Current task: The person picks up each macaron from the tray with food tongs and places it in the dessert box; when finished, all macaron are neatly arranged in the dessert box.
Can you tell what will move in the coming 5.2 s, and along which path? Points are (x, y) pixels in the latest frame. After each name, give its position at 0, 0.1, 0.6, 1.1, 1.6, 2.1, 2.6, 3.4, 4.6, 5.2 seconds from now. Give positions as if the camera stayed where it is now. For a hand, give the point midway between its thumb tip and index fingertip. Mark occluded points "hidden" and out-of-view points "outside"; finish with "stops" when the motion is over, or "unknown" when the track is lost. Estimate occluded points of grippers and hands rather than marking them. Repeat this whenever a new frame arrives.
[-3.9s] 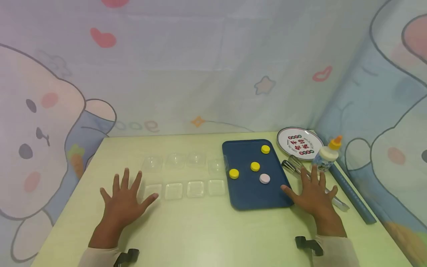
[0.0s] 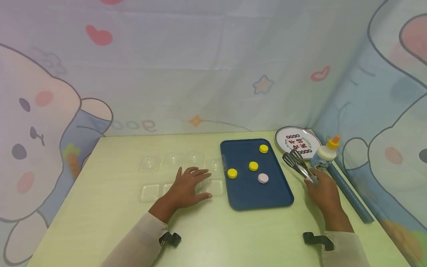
metal food tongs: (311, 177) (310, 176) (299, 172) (287, 170) (283, 173) (282, 175) (282, 175) (281, 174) (260, 182) (249, 185)
yellow macaron: (254, 166) (254, 166) (254, 166) (254, 166) (254, 166) (254, 166) (254, 165) (254, 162) (231, 170) (219, 176)
right hand: (300, 172) (300, 171) (287, 165) (275, 164) (271, 167) (270, 169) (269, 169) (270, 168) (249, 177) (239, 180)

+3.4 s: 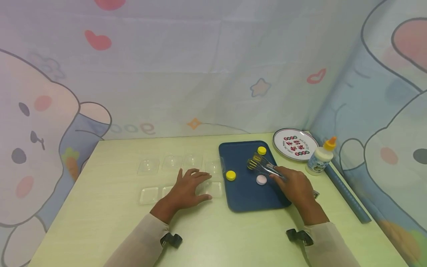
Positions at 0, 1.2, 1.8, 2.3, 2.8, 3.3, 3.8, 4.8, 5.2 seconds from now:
metal food tongs: (280, 175) (258, 183) (248, 186) (244, 188) (242, 188) (240, 189) (242, 188) (259, 182) (259, 183)
yellow macaron: (253, 163) (230, 172) (218, 178) (215, 182) (214, 185) stops
left hand: (210, 183) (210, 182) (209, 182) (209, 182) (209, 182) (209, 182) (209, 182) (191, 182) (190, 183)
right hand: (268, 169) (248, 178) (238, 182) (233, 184) (231, 184) (230, 185) (232, 183) (249, 176) (249, 177)

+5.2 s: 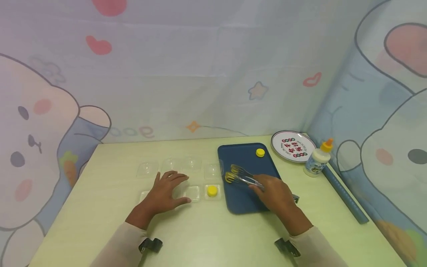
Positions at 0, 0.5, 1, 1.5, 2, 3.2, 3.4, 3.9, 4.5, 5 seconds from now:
metal food tongs: (258, 185) (257, 185) (258, 186) (263, 182) (256, 178) (223, 187) (220, 188) (219, 189) (218, 189) (225, 186)
yellow macaron: (230, 177) (231, 177) (232, 176) (236, 170) (227, 167) (193, 183) (192, 186) (191, 188) (191, 190) (190, 192)
right hand: (248, 179) (247, 181) (247, 181) (252, 177) (244, 173) (213, 184) (211, 186) (209, 187) (208, 187) (216, 182)

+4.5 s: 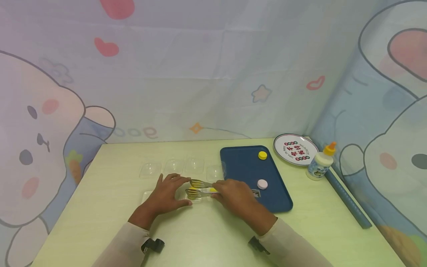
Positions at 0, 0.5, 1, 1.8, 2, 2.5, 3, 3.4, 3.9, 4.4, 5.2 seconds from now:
metal food tongs: (220, 191) (227, 188) (242, 179) (267, 170) (273, 168) (281, 163) (283, 162) (283, 162) (283, 162) (276, 162) (255, 167)
yellow macaron: (262, 155) (262, 155) (262, 155) (262, 155) (262, 155) (262, 155) (262, 155) (264, 155) (263, 153) (251, 151) (228, 157)
left hand: (192, 187) (186, 187) (174, 189) (170, 191) stops
right hand: (210, 188) (218, 184) (232, 174) (256, 165) (261, 161) (271, 157) (272, 157) (273, 158) (271, 157) (263, 157) (244, 163)

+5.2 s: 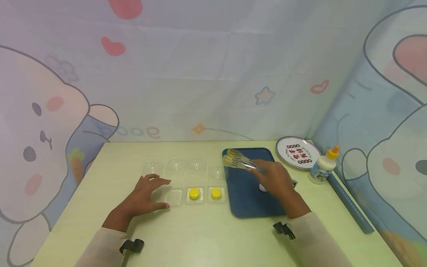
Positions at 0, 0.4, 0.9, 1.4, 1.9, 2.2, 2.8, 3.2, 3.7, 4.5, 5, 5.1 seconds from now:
metal food tongs: (257, 169) (240, 175) (220, 183) (206, 186) (199, 191) (198, 191) (198, 192) (206, 187) (223, 185) (263, 186) (283, 187) (286, 187)
yellow macaron: (231, 158) (213, 167) (192, 179) (178, 184) (173, 190) (173, 192) stops
left hand: (171, 190) (172, 190) (172, 190) (172, 189) (171, 189) (171, 189) (171, 188) (167, 189) (157, 190) (154, 190) stops
right hand: (247, 165) (231, 171) (212, 181) (199, 183) (193, 189) (192, 190) (192, 189) (200, 183) (215, 180) (253, 180) (270, 179) (273, 180)

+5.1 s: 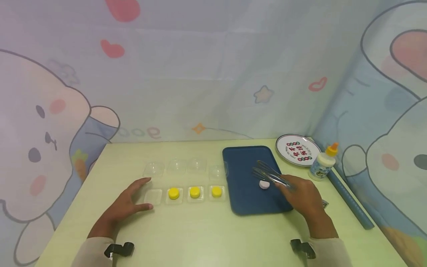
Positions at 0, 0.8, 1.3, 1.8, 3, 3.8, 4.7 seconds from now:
metal food tongs: (286, 184) (294, 189) (294, 190) (294, 190) (286, 183) (255, 167) (209, 173)
pink macaron: (264, 184) (264, 184) (265, 184) (265, 183) (258, 173) (226, 160) (179, 172)
right hand: (273, 177) (280, 183) (280, 184) (280, 184) (274, 178) (247, 165) (202, 172)

